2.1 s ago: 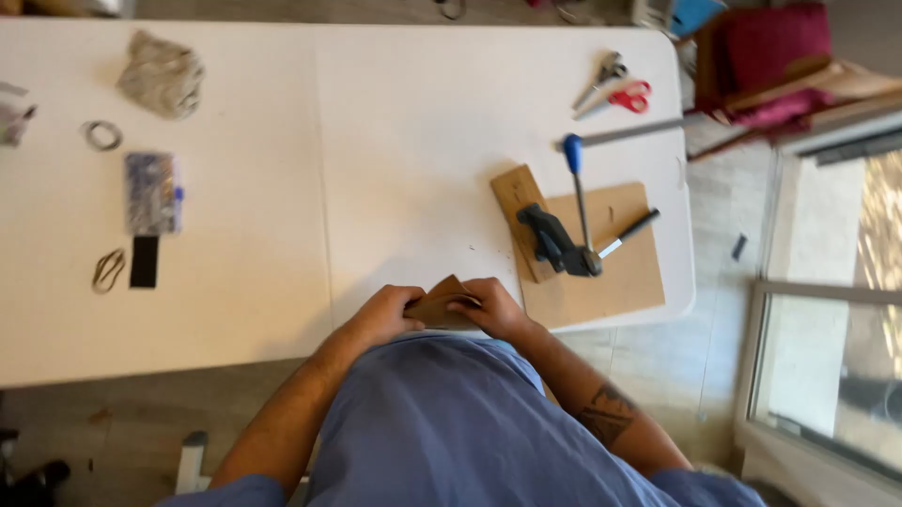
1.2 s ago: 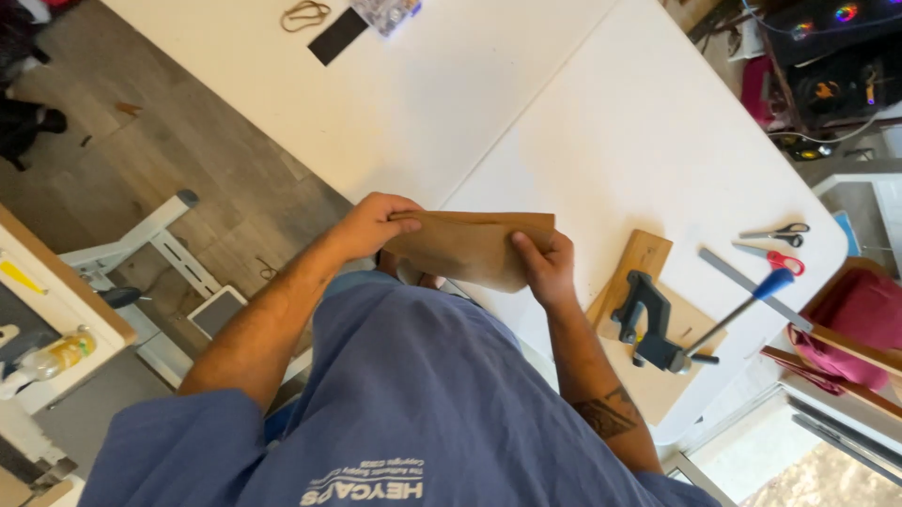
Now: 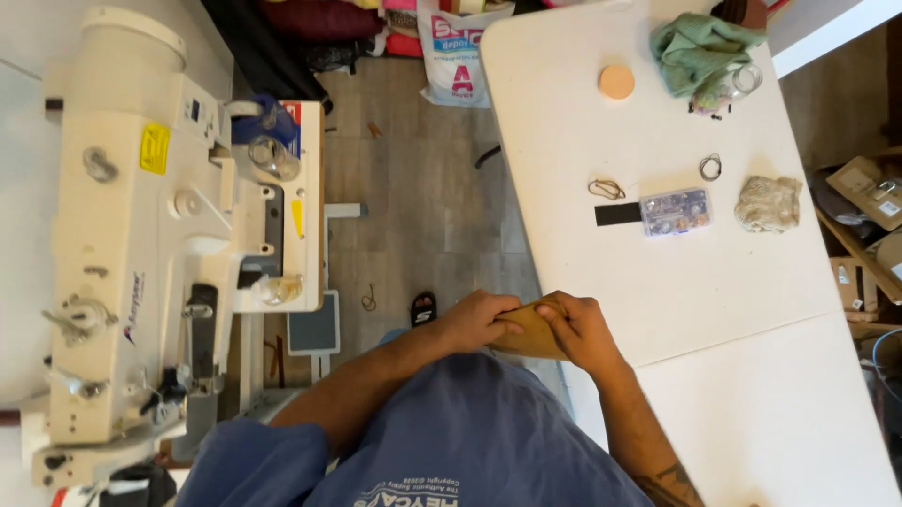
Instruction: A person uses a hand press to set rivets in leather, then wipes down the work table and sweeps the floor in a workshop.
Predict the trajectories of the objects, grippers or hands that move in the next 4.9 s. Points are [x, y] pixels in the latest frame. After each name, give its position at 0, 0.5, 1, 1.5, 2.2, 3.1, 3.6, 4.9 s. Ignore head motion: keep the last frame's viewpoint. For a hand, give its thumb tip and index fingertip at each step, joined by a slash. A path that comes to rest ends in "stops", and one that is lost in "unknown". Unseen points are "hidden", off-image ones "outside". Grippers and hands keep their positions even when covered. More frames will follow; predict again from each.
tan leather piece: [530, 331] [504, 233] [539, 98] outside hidden hidden hidden hidden
small black strip: [617, 214] [617, 214] [617, 214] [617, 214] [617, 214] [615, 218] [629, 245] [621, 218]
left hand: [526, 329]/[512, 325] [493, 203]/[481, 213] [528, 79]/[512, 54] outside outside [575, 218]/[601, 223] [600, 253]/[617, 253] [610, 215]/[627, 221]
right hand: [538, 307]/[537, 314] [574, 239]/[519, 226] [568, 96]/[565, 91] [629, 177]/[619, 180] [520, 211]/[519, 219] [572, 267]/[573, 270] [609, 261]/[602, 259] [580, 240]/[597, 240]

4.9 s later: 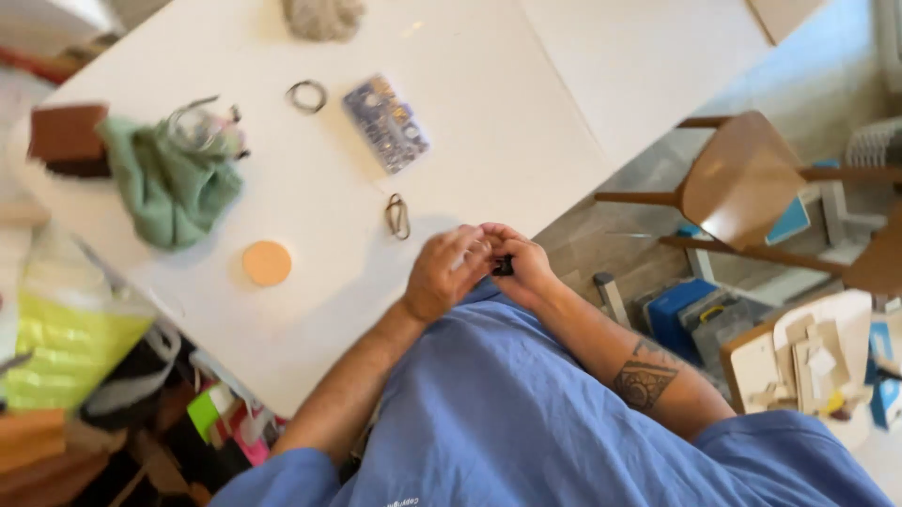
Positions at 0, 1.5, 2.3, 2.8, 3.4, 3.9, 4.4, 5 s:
small black strip: [502, 265] outside outside outside hidden hidden hidden hidden
left hand: [489, 263]/[490, 245] [804, 107]/[828, 86] outside unknown
right hand: [497, 254]/[482, 229] [897, 113]/[899, 107] outside outside [890, 22]/[879, 21] outside outside outside

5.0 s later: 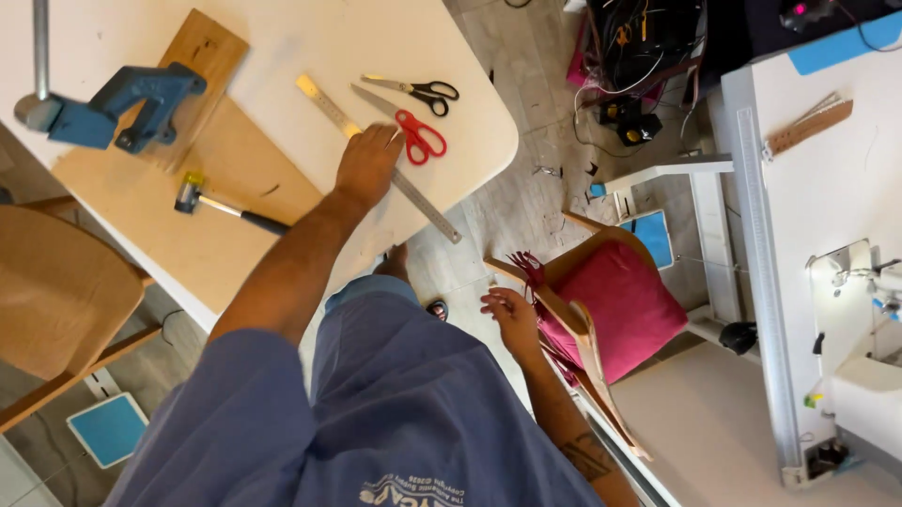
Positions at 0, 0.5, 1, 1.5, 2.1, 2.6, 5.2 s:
red and black scissors (two pairs): [413, 113] [417, 101] [450, 125] [528, 170] [512, 180] [543, 187] [857, 221]
left hand: [388, 152]/[403, 133] [399, 99]/[403, 93] [447, 146]/[447, 144] [530, 181]/[522, 168] [531, 182]/[511, 178] [468, 260]/[472, 226] [489, 162]/[489, 155]
right hand: [492, 299]/[490, 290] [490, 245]/[489, 235] [483, 200]/[497, 169] [503, 213]/[502, 207] [503, 227]/[494, 222] [524, 222]/[517, 238] [808, 145]/[829, 131]

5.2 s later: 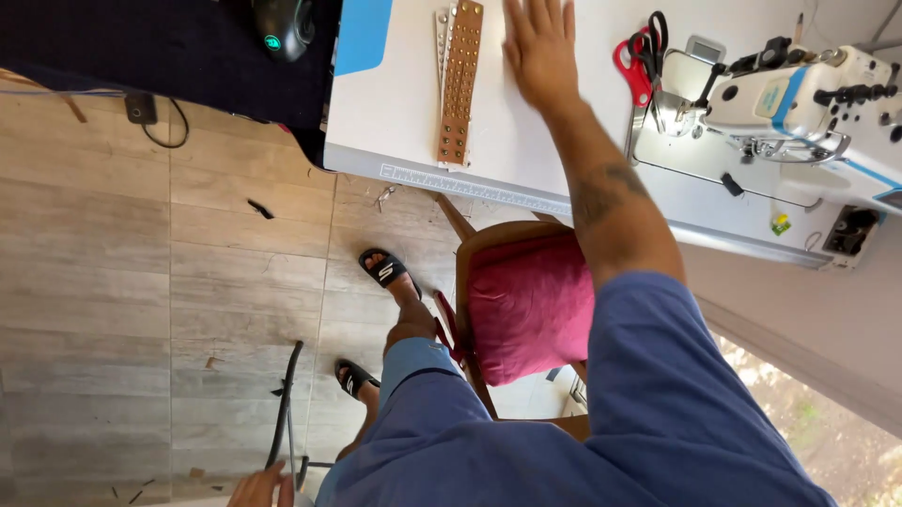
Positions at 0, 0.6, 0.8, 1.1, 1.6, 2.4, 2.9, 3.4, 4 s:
left hand: [288, 467]/[284, 453] [427, 330]/[435, 294] [400, 366]/[398, 335] [346, 456]/[336, 432] outside outside outside outside outside
right hand: [507, 38]/[509, 1] [495, 161]/[513, 120] [477, 267]/[465, 234] [452, 281]/[444, 252] [296, 386]/[282, 380] outside outside outside outside

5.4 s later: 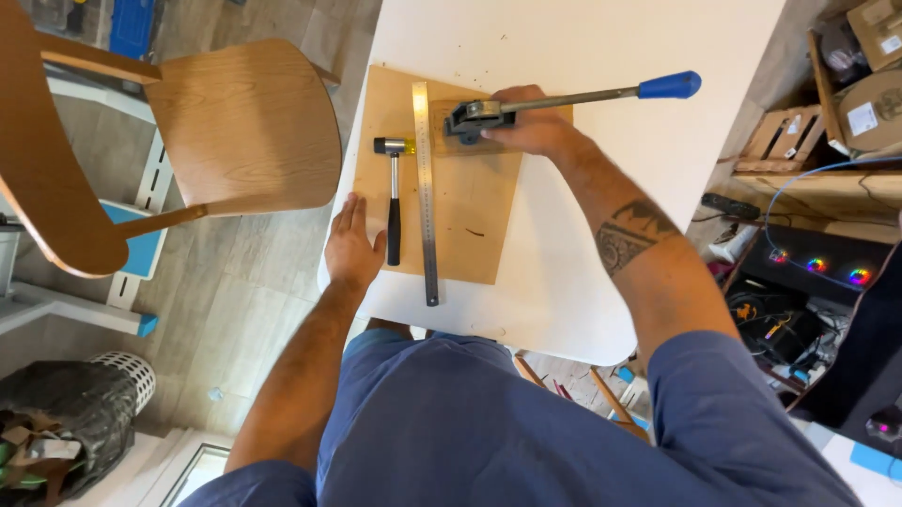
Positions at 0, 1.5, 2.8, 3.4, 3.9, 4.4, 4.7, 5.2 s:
steel ruler: [426, 193] [426, 193] [419, 213] [249, 199] [26, 33] outside outside outside
small mallet with black handle: [395, 199] [395, 199] [384, 218] [213, 196] [1, 59] outside outside outside
blue hand press on wooden base: [476, 123] [477, 156] [460, 137] [303, 104] outside outside outside outside
tan rectangular board: [437, 176] [446, 182] [425, 191] [269, 168] [66, 6] outside outside outside
left hand: [382, 233]/[361, 199] [383, 203]/[358, 186] [357, 209]/[339, 206] [190, 185]/[172, 173] outside outside outside outside
right hand: [486, 137]/[489, 119] [501, 203]/[525, 203] [492, 176]/[503, 180] [357, 150]/[377, 158] outside outside outside outside

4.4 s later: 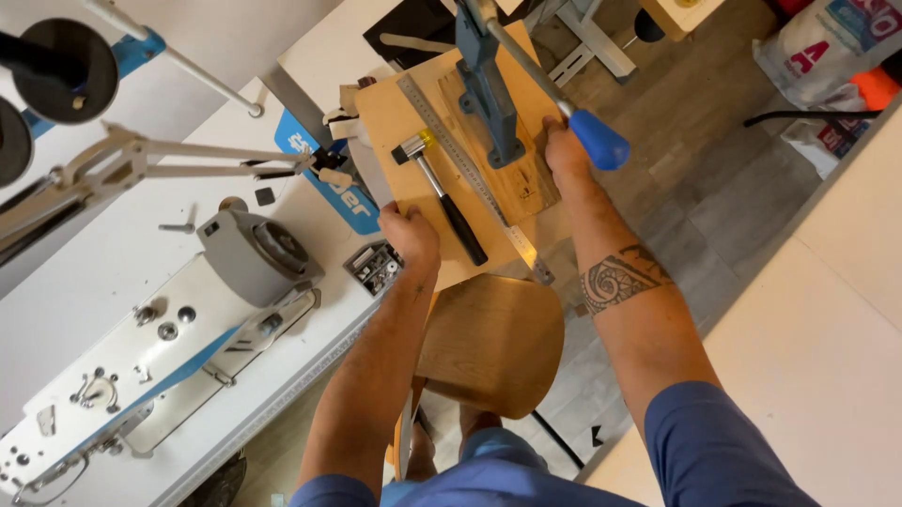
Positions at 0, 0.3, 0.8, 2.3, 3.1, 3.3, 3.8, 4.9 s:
steel ruler: [474, 179] [465, 174] [453, 149] [505, 177] [505, 177] hidden hidden hidden
small mallet with black handle: [443, 197] [433, 191] [427, 173] [454, 183] [454, 183] hidden hidden hidden
blue hand press on wooden base: [488, 92] [453, 92] [434, 81] [451, 85] [451, 85] hidden hidden hidden
tan rectangular board: [462, 155] [443, 160] [431, 149] [426, 103] stops
plain wooden chair: [476, 349] [476, 349] [476, 349] [536, 355] [717, 218] [766, 172] [776, 103] [778, 103]
left hand: [411, 212]/[397, 209] [408, 205]/[394, 206] [399, 200]/[388, 196] [514, 355]/[526, 312] [751, 185]/[778, 162] [812, 137]/[848, 109] [800, 64]/[822, 50] [592, 173]/[582, 157]
right hand: [542, 120]/[554, 124] [512, 114]/[529, 114] [504, 101]/[506, 104] outside outside [608, 501]/[601, 490] [634, 416]/[626, 413] outside

